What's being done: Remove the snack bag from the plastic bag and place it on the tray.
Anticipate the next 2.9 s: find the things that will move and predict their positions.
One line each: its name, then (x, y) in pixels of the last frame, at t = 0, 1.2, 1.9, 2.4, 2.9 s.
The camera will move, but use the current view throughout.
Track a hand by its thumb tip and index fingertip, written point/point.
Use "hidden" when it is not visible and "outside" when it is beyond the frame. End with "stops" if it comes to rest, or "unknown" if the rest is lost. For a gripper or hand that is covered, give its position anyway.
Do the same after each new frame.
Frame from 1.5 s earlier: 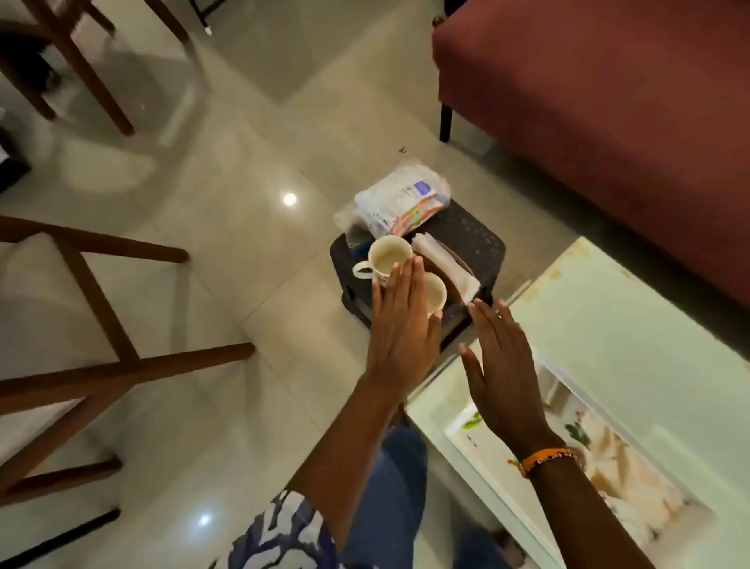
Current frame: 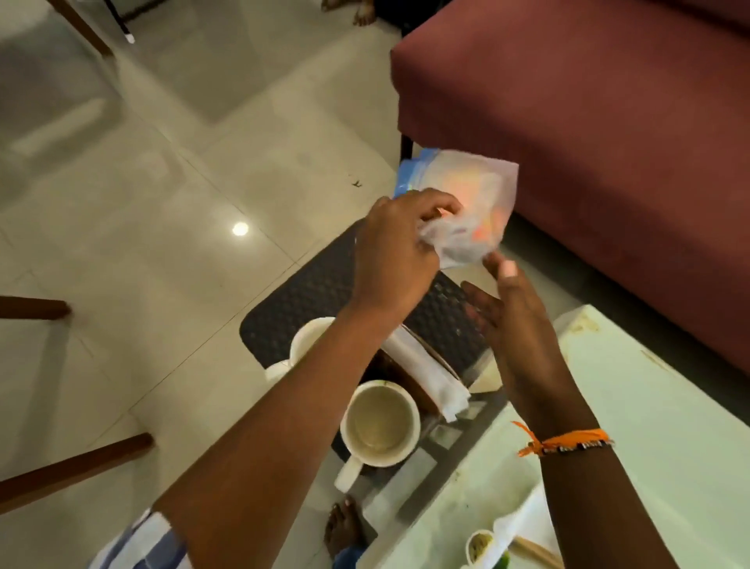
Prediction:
clear zip bag with blue seal: (463, 205) outside hidden hidden hidden
left hand: (430, 236)/(457, 205) outside outside unknown
right hand: (503, 258)/(480, 240) outside outside outside outside

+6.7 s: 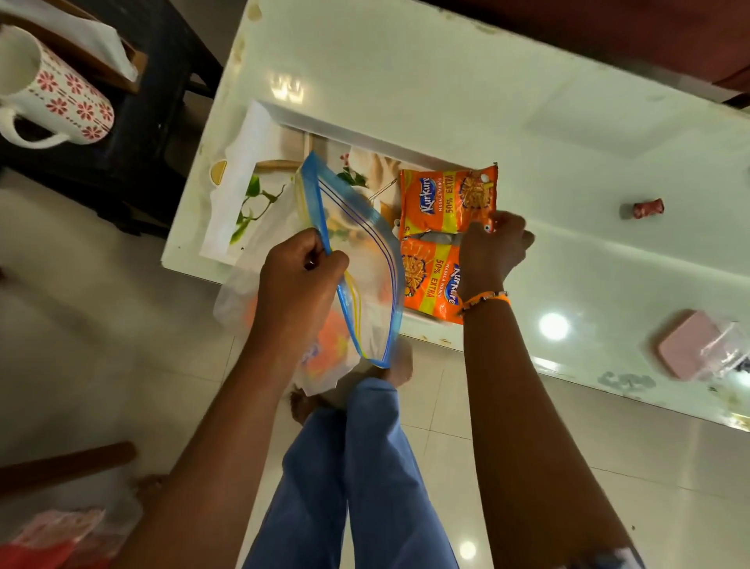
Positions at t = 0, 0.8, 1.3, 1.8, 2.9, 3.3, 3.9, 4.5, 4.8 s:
clear zip bag with blue seal: (334, 276) (301, 282) (188, 310) (197, 261) (260, 218) (231, 243) (174, 302) (187, 299) (197, 292)
orange Kurkure snack packet: hidden hidden (240, 279) (253, 239) (380, 147) (371, 146) stops
orange Kurkure snack packet: hidden hidden hidden hidden hidden hidden (216, 291) (243, 245) (361, 239)
left hand: (338, 251)/(325, 272) (294, 273)/(266, 294) (145, 316)/(108, 341) (207, 248)/(203, 273) (233, 213)/(218, 242) (206, 243)/(197, 268) (133, 330)/(153, 329) (175, 288)/(167, 312) (161, 287)/(158, 311)
right hand: (481, 227)/(489, 219) (417, 188)/(416, 186) (227, 327)/(232, 315) (274, 242)/(230, 222) (405, 167)/(398, 142) (321, 160)/(302, 143) (205, 325)/(203, 297) (271, 233)/(234, 226) (386, 248)/(369, 230)

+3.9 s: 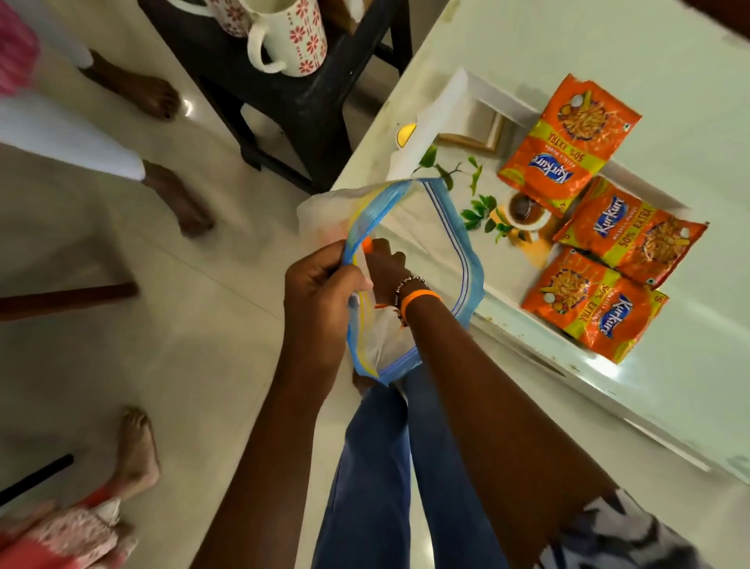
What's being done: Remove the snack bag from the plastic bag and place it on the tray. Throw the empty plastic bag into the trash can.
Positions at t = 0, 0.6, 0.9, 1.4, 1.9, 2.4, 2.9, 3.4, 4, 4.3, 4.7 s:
clear zip bag with blue seal: (398, 264) (398, 262) (398, 256) (415, 249) (427, 281) (478, 259) (574, 318) (694, 398) outside outside outside
orange Kurkure snack packet: (369, 252) (488, 226) (558, 245) (503, 258) stops
left hand: (363, 281)/(364, 283) (397, 249)/(380, 270) (381, 244)/(371, 266) (421, 253)/(404, 267) (416, 207)/(408, 214) (434, 262)/(457, 270) (509, 317)/(565, 250) outside/(721, 319) outside outside outside
right hand: (357, 283)/(354, 254) (520, 222)/(500, 207) (582, 262)/(575, 240) (538, 305)/(528, 275) (489, 285)/(474, 279) (588, 292)/(553, 281) (657, 395)/(702, 331) outside outside outside outside

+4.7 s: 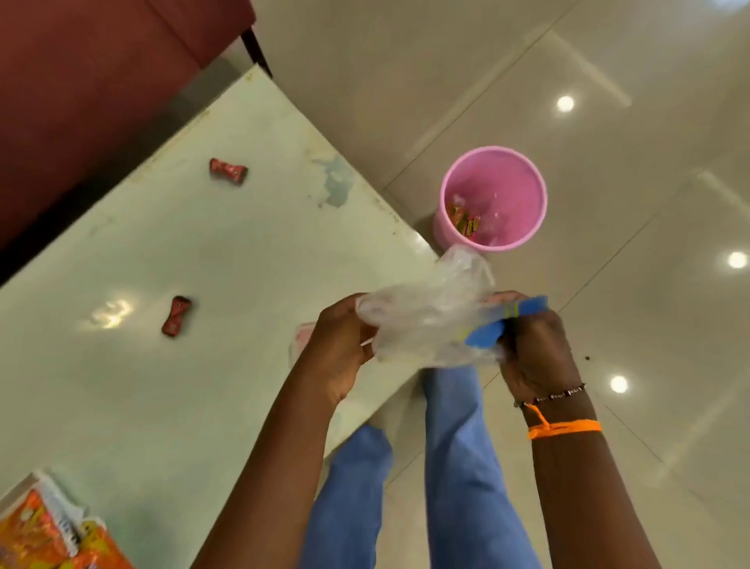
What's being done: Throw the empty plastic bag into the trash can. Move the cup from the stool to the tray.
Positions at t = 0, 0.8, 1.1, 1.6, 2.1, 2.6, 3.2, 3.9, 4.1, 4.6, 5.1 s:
clear zip bag with blue seal: (439, 314) (477, 202) (481, 199) (481, 199) hidden hidden hidden hidden hidden hidden hidden
left hand: (379, 309)/(397, 298) (477, 197)/(480, 189) (469, 189)/(477, 173) (304, 284)/(308, 266) outside outside outside outside outside outside outside
right hand: (488, 317)/(480, 305) (493, 209)/(482, 203) (494, 192)/(480, 189) (330, 275)/(308, 279) outside outside outside outside outside outside outside

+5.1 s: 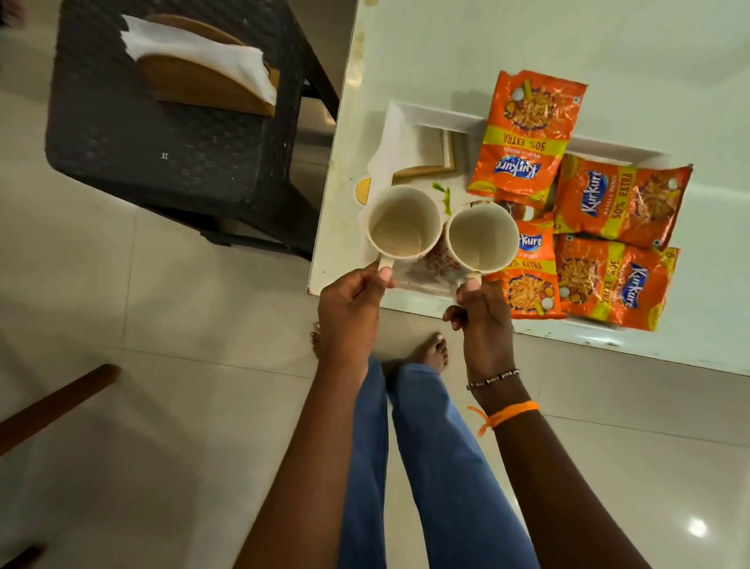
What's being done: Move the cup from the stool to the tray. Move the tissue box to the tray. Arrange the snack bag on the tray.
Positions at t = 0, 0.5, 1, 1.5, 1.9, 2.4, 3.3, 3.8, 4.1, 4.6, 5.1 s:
orange Kurkure snack packet: (527, 270) (527, 270) (527, 270) (527, 270) (527, 270) (527, 270) (527, 270) (527, 270) (527, 270) (550, 271) (522, 272)
white mug with red flowers: (404, 225) (409, 247) stops
white mug with red flowers, chipped rim: (478, 241) (482, 256) stops
wooden holder with white tissues: (204, 66) (204, 66) (204, 66) (204, 66) (204, 66) (202, 63) (433, 163) (458, 192) (459, 194) (466, 195) (466, 195)
left hand: (387, 267)/(397, 278) (396, 287)/(397, 281) (311, 206)/(313, 193) (156, 105)/(149, 84) (162, 91)/(150, 74) (171, 95)/(158, 78) (360, 148)/(374, 135) (402, 175)/(406, 207) (401, 178)/(413, 193) (569, 262)/(580, 254) (562, 338)/(588, 283)
right hand: (470, 282)/(463, 284) (463, 303)/(459, 300) (370, 205)/(381, 212) (218, 74)/(227, 6) (230, 52)/(244, 27) (208, 80)/(234, 30) (466, 199)/(484, 159) (487, 221)/(496, 182) (498, 216)/(513, 171) (560, 276)/(571, 248) (642, 289)/(660, 291)

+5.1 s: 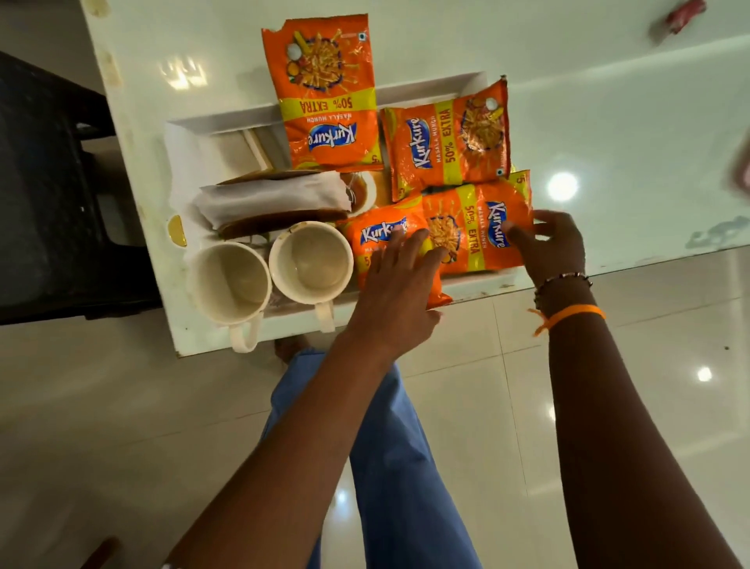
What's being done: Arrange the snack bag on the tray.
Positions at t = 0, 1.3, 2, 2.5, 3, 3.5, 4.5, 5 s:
orange Kurkure snack packet: (448, 141) (469, 126) (479, 125) stops
orange Kurkure snack packet: (323, 97) (323, 97) (336, 91) (359, 89) stops
orange Kurkure snack packet: (393, 249) (400, 265) stops
white printed serving tray: (346, 199) (346, 199) (346, 199) (346, 199) (360, 201) (359, 200) (497, 27) (499, 23)
left hand: (441, 309)/(446, 242) (447, 196)/(431, 139) (311, 124)/(317, 110) (221, 164)/(235, 124) (220, 313)/(210, 290) (235, 318)/(229, 296) (366, 146)/(359, 123) (391, 148)/(374, 122)
right hand: (505, 226)/(529, 218) (519, 110)/(531, 93) (386, 124)/(383, 96) (488, 179)/(484, 149) (487, 277)/(509, 263) (484, 273)/(498, 259) (633, 109)/(652, 75) (637, 115)/(650, 89)

